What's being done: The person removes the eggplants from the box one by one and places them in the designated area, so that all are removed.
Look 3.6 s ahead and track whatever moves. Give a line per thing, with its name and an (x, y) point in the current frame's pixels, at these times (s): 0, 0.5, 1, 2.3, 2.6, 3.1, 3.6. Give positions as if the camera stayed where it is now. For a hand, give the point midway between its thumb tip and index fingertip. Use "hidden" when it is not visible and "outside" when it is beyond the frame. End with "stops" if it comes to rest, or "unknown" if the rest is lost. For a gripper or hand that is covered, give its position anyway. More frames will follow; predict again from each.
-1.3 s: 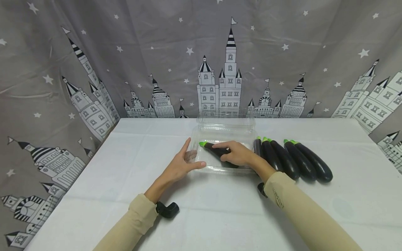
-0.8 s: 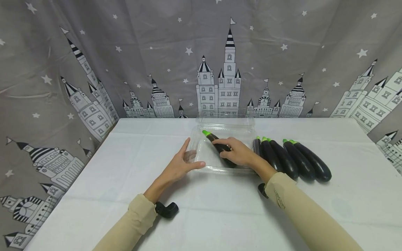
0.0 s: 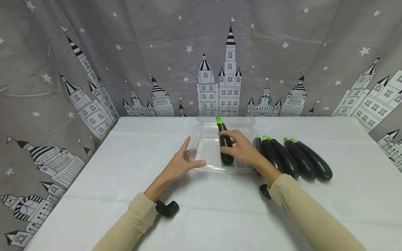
dark purple eggplant with green stem: (225, 142) (228, 140) (242, 141) (324, 148) (334, 153) (333, 158) (331, 161)
right hand: (211, 141) (216, 138) (229, 138) (309, 144) (320, 146) (322, 150) (319, 154)

